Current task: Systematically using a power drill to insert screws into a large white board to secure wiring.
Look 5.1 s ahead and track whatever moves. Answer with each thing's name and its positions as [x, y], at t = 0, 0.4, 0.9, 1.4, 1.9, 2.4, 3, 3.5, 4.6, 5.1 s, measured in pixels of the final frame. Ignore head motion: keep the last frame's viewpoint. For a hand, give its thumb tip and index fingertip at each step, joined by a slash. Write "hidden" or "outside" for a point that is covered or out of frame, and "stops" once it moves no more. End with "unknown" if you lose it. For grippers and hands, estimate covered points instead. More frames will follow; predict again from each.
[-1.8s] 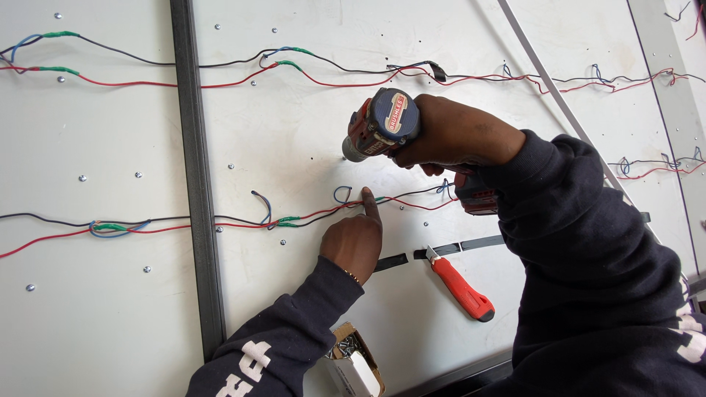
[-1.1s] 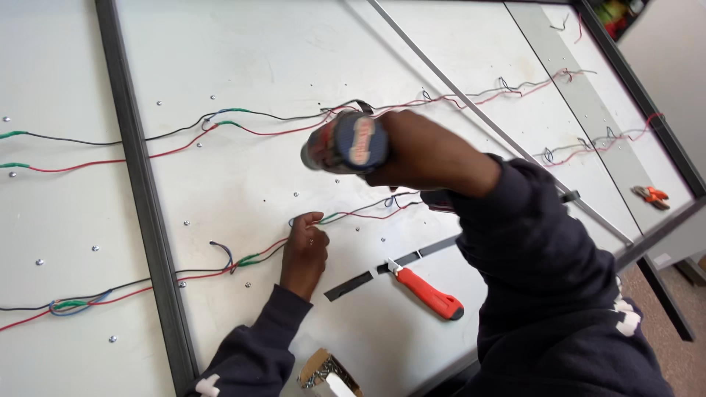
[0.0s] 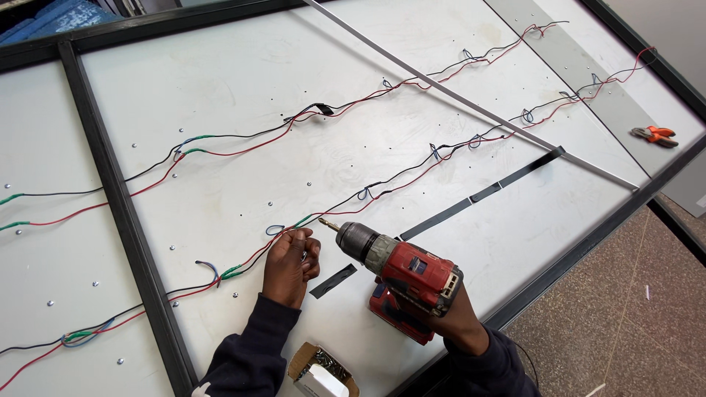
red cordless drill: [411, 273] [408, 269] [405, 268] [401, 268] [403, 267] [398, 264] [334, 196] [265, 190] [255, 191] [219, 188]
small silver screw: hidden [312, 232] [297, 227] [301, 230] [304, 231] [299, 230] [268, 200] [238, 210] [233, 217] hidden
left hand: [302, 236]/[309, 240] [304, 232]/[321, 228] [290, 231]/[298, 230] [293, 234]/[303, 228] [293, 232]/[303, 228] [291, 234]/[299, 219] [285, 241]/[276, 226] [285, 264]/[272, 238] stops
right hand: [398, 306]/[395, 273] [398, 300]/[398, 273] [391, 293]/[386, 274] [388, 298]/[381, 272] [400, 303]/[403, 265] [391, 300]/[388, 267] [323, 238]/[330, 228] [278, 223]/[287, 221] [270, 224]/[279, 217] [252, 212]/[258, 207]

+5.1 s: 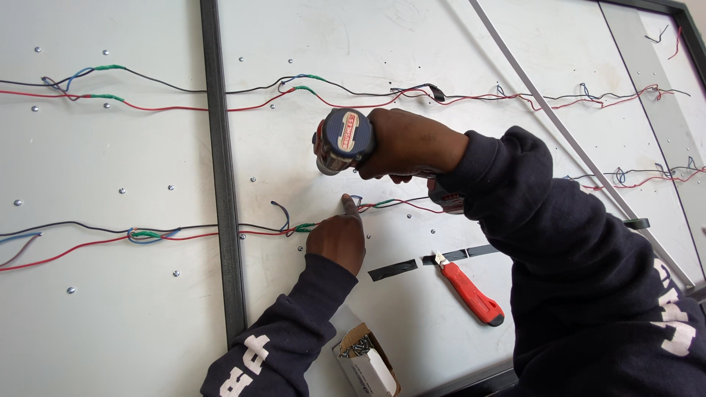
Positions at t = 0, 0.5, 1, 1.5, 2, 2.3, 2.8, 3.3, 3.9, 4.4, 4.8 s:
red cordless drill: [344, 141] [343, 145] [345, 144] [354, 139] [527, 206] [508, 289] [495, 309] [515, 301] [516, 308] [514, 325] [526, 335]
small silver screw: hidden hidden hidden hidden hidden hidden [386, 253] [383, 239] [391, 235] [439, 247] [440, 259]
left hand: [351, 238]/[345, 205] [351, 240]/[344, 205] [352, 239]/[345, 205] [354, 227]/[346, 201] [338, 218]/[351, 205] [358, 207]/[362, 201] [359, 218]/[361, 228] [370, 244]/[372, 240] [380, 240]/[379, 235] [419, 247]/[427, 244] [416, 257]/[427, 255]
right hand: [368, 178]/[373, 174] [371, 178]/[371, 169] [373, 177]/[370, 170] [379, 169]/[379, 165] [493, 245]/[492, 218] [482, 313]/[480, 284] [475, 332]/[476, 305] [474, 329]/[485, 298] [486, 336]/[487, 323] [483, 346]/[491, 320] [494, 346]/[502, 329]

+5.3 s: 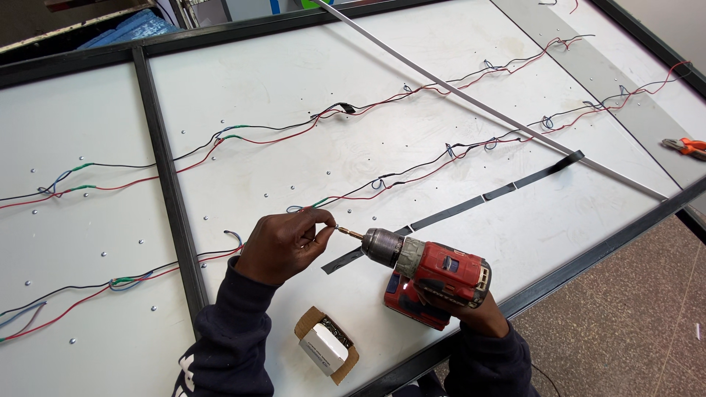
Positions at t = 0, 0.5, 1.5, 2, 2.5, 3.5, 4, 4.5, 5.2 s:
red cordless drill: [441, 270] [447, 274] [529, 213] [474, 137] [363, 77] [337, 87] [323, 79] stops
small silver screw: [334, 227] [338, 230] [426, 173] [396, 132] [324, 102] [309, 118] stops
left hand: [328, 232]/[334, 228] [333, 237]/[340, 231] [337, 217]/[343, 209] [333, 227]/[344, 213] stops
right hand: [417, 289]/[423, 282] [425, 294]/[430, 279] [500, 241]/[498, 228] [464, 169]/[453, 145] [370, 107]/[365, 103] [350, 112]/[345, 110] [340, 106]/[338, 103] stops

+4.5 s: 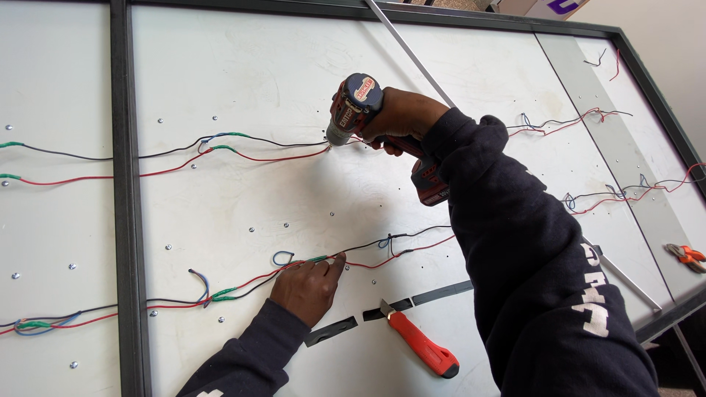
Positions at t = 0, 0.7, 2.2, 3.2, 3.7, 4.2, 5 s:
red cordless drill: [356, 107] [354, 107] [350, 106] [442, 282] [404, 313] [423, 300] [401, 319]
left hand: [321, 276]/[340, 261] [320, 278]/[340, 261] [321, 275]/[340, 260] [295, 252]/[298, 238] [297, 236]/[290, 242] [285, 246]/[286, 236] [295, 241]/[303, 225]
right hand: [369, 145]/[365, 141] [369, 145]/[365, 143] [374, 140]/[366, 139] [420, 316]/[410, 286] [388, 344]/[382, 310] [394, 323]/[390, 316] [384, 350]/[380, 321]

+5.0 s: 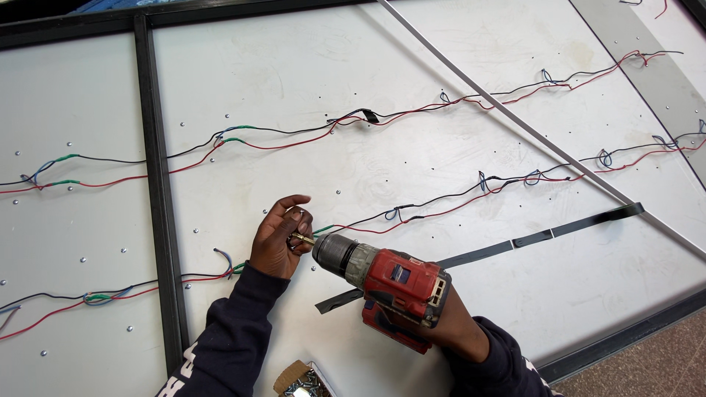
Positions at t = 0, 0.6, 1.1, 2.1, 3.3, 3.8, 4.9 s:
red cordless drill: [397, 282] [404, 274] [389, 284] [396, 232] [334, 47] [333, 50] [320, 47]
small silver screw: hidden [297, 221] [297, 226] [308, 195] [321, 96] stops
left hand: [301, 220]/[309, 205] [290, 220]/[299, 222] [289, 226]/[295, 227] [289, 201]/[308, 203] [330, 230]/[332, 238] stops
right hand: [381, 311]/[378, 285] [386, 303]/[377, 284] [369, 309]/[367, 292] [371, 265]/[371, 242] [343, 84]/[340, 78] [340, 85]/[340, 81] [333, 82]/[337, 83]

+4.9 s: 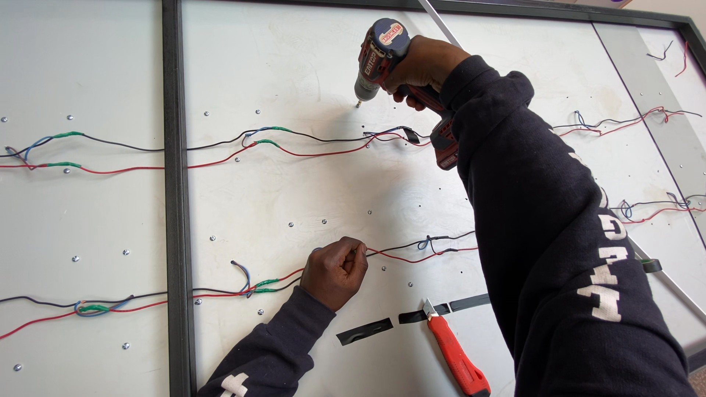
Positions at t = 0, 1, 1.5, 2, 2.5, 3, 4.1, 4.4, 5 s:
red cordless drill: [382, 55] [608, 98] [661, 380] [585, 349] [556, 353] [626, 371] [640, 374] [638, 369] [611, 389]
handful of small screws: hidden hidden [291, 276] [415, 329] [425, 293] hidden hidden hidden hidden
left hand: [360, 253]/[362, 260] [322, 246]/[323, 242] [284, 279]/[279, 263] [415, 317]/[415, 310] [427, 285]/[428, 277] [410, 276]/[423, 301] [450, 284]/[460, 291] [456, 291]/[462, 284] [471, 303]/[476, 292]
right hand: [389, 95]/[391, 96] [533, 136]/[582, 85] [612, 368]/[619, 352] [587, 376]/[571, 359] [542, 360]/[545, 326] [592, 371]/[573, 352] [597, 368]/[582, 352] [592, 366]/[583, 358] outside/[583, 384]

